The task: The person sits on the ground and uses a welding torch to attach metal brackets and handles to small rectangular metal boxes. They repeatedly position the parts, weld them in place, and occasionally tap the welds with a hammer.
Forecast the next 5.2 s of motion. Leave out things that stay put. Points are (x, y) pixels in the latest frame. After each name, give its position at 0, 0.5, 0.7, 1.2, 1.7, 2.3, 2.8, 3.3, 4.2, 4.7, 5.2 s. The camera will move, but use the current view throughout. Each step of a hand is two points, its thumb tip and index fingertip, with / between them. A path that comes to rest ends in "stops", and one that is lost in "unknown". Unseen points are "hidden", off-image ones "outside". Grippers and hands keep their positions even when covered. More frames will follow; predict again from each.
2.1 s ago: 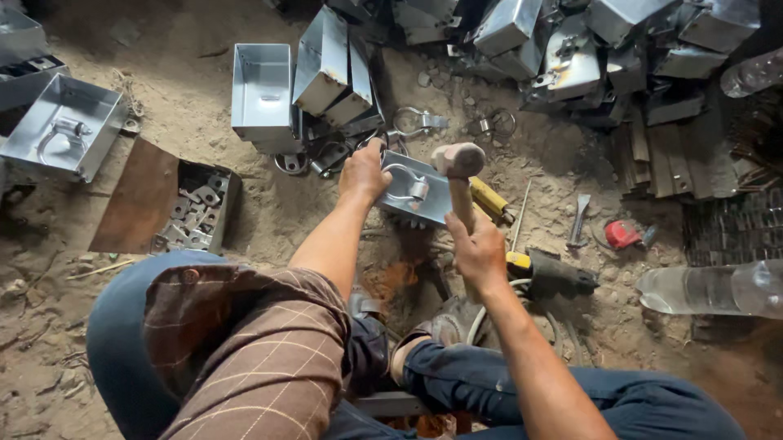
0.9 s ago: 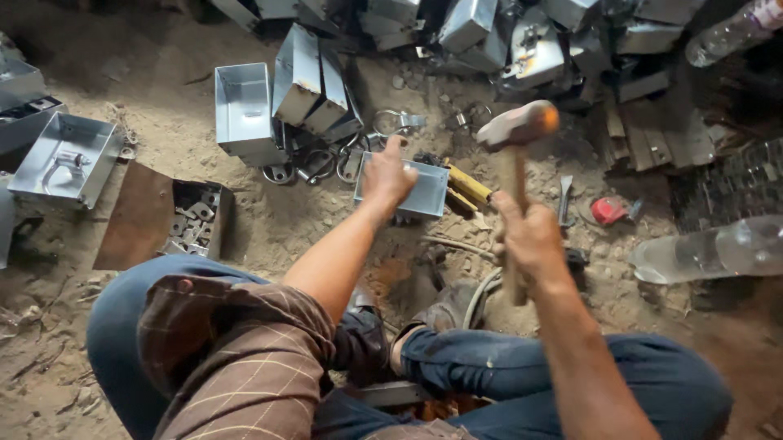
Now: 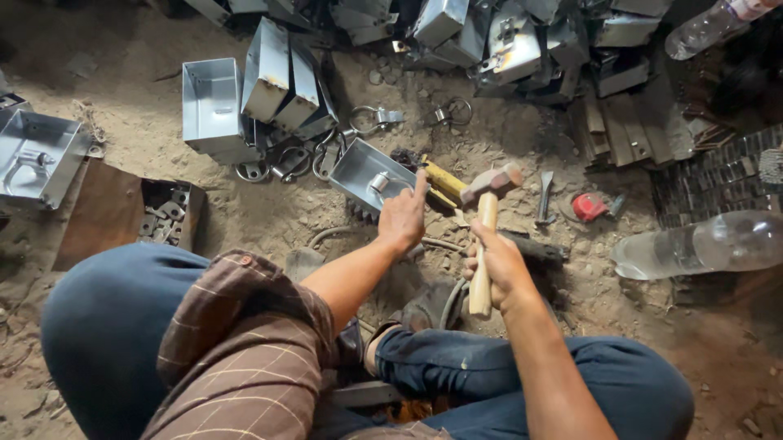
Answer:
rectangular metal box with ring handle and bracket: (374, 178) (361, 154) (350, 169) (349, 182) (360, 182) (370, 185) (361, 178) (355, 177) stops
hammer with wooden handle: (487, 225) (425, 261) (409, 279) (408, 304) stops
yellow welding electrode holder wrapped in a grey glove: (533, 251) (533, 251) (533, 251) (533, 251) (502, 221) (618, 187) (352, 382) (245, 327) (272, 317) (265, 311) (252, 319)
left hand: (413, 213)/(418, 171) (333, 136)/(352, 125) (316, 147)/(333, 141) (307, 148)/(321, 166) (331, 141)/(340, 174) (339, 148)/(341, 173) (320, 141)/(331, 166) (318, 139)/(331, 166) (315, 142)/(328, 168) stops
right hand: (476, 223)/(475, 240) (430, 288)/(443, 293) (421, 303)/(428, 296) (457, 266)/(460, 258) (522, 257)/(516, 246) (617, 192)/(612, 170) (451, 280)/(474, 252) (413, 286)/(437, 260) stops

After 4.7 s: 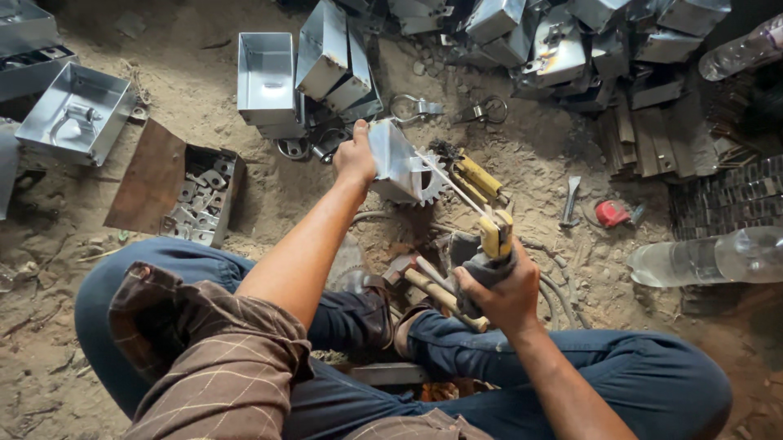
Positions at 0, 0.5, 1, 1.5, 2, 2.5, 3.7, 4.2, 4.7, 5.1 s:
yellow welding electrode holder wrapped in a grey glove: (492, 255) (492, 256) (487, 257) (484, 255) (484, 253) (483, 254) hidden (524, 252) stops
right hand: (457, 270)/(481, 252) (457, 271)/(481, 250) (456, 271)/(481, 250) (457, 272)/(478, 246) (457, 270)/(478, 241) (455, 270)/(478, 250) (461, 274)/(474, 259) (490, 259)/(518, 245) stops

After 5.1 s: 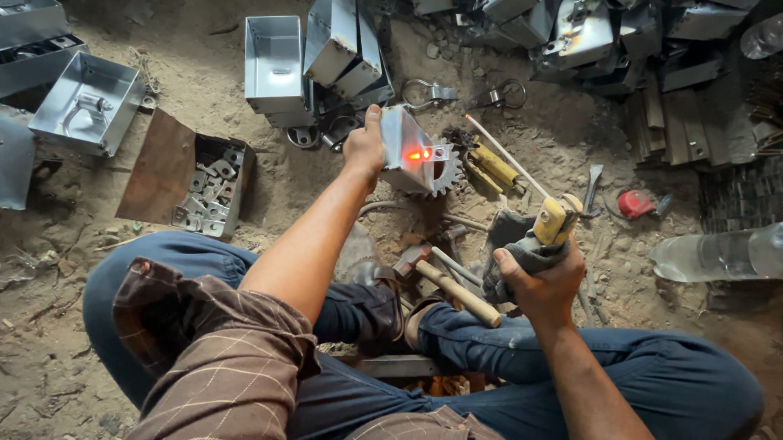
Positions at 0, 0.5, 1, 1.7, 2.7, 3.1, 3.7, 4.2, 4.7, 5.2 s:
rectangular metal box with ring handle and bracket: (407, 149) (387, 155) (393, 179) (398, 183) (399, 182) (402, 180) (400, 181) (399, 183) (399, 184) (407, 161)
yellow welding electrode holder wrapped in a grey glove: (542, 242) (543, 245) (545, 235) (495, 217) (481, 217) (484, 215) (491, 214) (520, 211) (516, 208) (510, 218)
left hand: (374, 105)/(387, 139) (339, 119)/(344, 143) (344, 152)/(363, 160) (364, 184)/(372, 187) (367, 186)/(374, 187) (364, 185)/(372, 188) (363, 186)/(372, 189) (364, 187)/(372, 191) (366, 184)/(373, 188) (372, 167)/(384, 159)
right hand: (501, 253)/(533, 233) (503, 254)/(531, 241) (506, 243)/(524, 237) (467, 229)/(472, 217) (454, 230)/(465, 213) (455, 232)/(467, 213) (471, 229)/(474, 220) (491, 219)/(494, 217) (490, 220)/(499, 215) (481, 226)/(494, 221)

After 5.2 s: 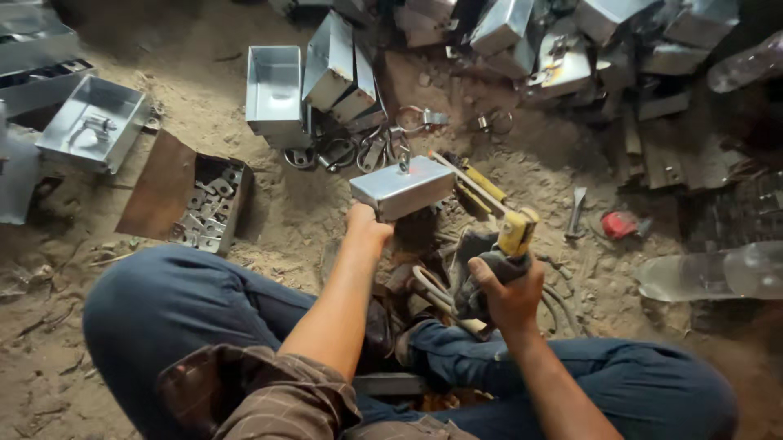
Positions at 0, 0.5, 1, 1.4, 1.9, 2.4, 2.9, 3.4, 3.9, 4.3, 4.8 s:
rectangular metal box with ring handle and bracket: (403, 187) (407, 189) (409, 190) (411, 187) (409, 187) (411, 188) (410, 191) (412, 188) (412, 199) (418, 178) (418, 178)
yellow welding electrode holder wrapped in a grey glove: (504, 254) (484, 255) (488, 254) (485, 253) (482, 253) (484, 254) (505, 254) (518, 249) (528, 245) (533, 253) (499, 258)
left hand: (367, 193)/(380, 186) (372, 190)/(384, 183) (372, 190)/(383, 182) (372, 187)/(383, 179) (371, 185)/(381, 177) (371, 185)/(380, 177) (373, 184)/(382, 177) (370, 191)/(383, 181) (354, 205)/(380, 209) (381, 164)/(392, 174) (383, 169)/(394, 187)
right hand: (474, 262)/(489, 256) (458, 260)/(475, 249) (461, 256)/(479, 245) (455, 260)/(475, 250) (454, 259)/(473, 252) (455, 261)/(475, 252) (475, 256)/(494, 242) (489, 248)/(512, 240) (495, 247)/(517, 236) (500, 253)/(522, 245) (468, 263)/(488, 254)

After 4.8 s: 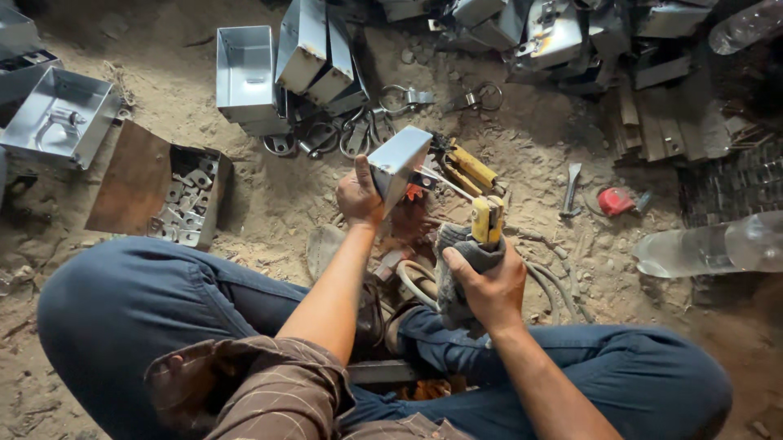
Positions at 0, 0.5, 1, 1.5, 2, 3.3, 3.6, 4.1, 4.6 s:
rectangular metal box with ring handle and bracket: (399, 166) (399, 166) (400, 166) (401, 165) (400, 167) (425, 162) (431, 159) (409, 169) (417, 164)
yellow welding electrode holder wrapped in a grey glove: (481, 244) (481, 244) (478, 245) (478, 245) (511, 239) (546, 224) (566, 227) (553, 221) (548, 223)
left hand: (362, 158)/(376, 177) (361, 159)/(375, 176) (378, 170)/(366, 157) (376, 170)/(371, 181) (363, 162)/(375, 181) (397, 144)/(399, 170) (379, 119)/(404, 134) (367, 137)/(375, 148) (380, 134)/(385, 154)
right hand: (449, 251)/(470, 241) (450, 253)/(471, 242) (449, 253)/(465, 244) (448, 255)/(461, 246) (474, 241)/(498, 234) (509, 222)/(532, 218) (528, 222)/(549, 217) (519, 218)/(538, 215) (514, 221)/(532, 215)

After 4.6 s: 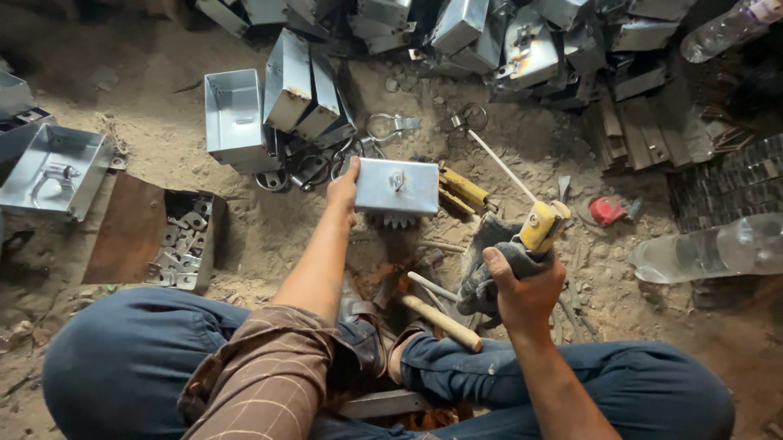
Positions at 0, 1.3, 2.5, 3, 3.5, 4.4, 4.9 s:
rectangular metal box with ring handle and bracket: (396, 187) (363, 180) stops
yellow welding electrode holder wrapped in a grey glove: (525, 249) (456, 252) (445, 252) (446, 252) (466, 255) (489, 234) (484, 224)
left hand: (357, 160)/(364, 178) (334, 201)/(317, 166) (328, 200)/(314, 164) (328, 201)/(306, 164) (329, 206)/(310, 168) (216, 170)/(212, 162) (209, 217)/(199, 208)
right hand: (490, 250)/(508, 241) (425, 260)/(445, 245) (417, 263)/(437, 250) (416, 267)/(437, 248) (431, 263)/(454, 248) (455, 242)/(472, 226) (446, 231)/(472, 222)

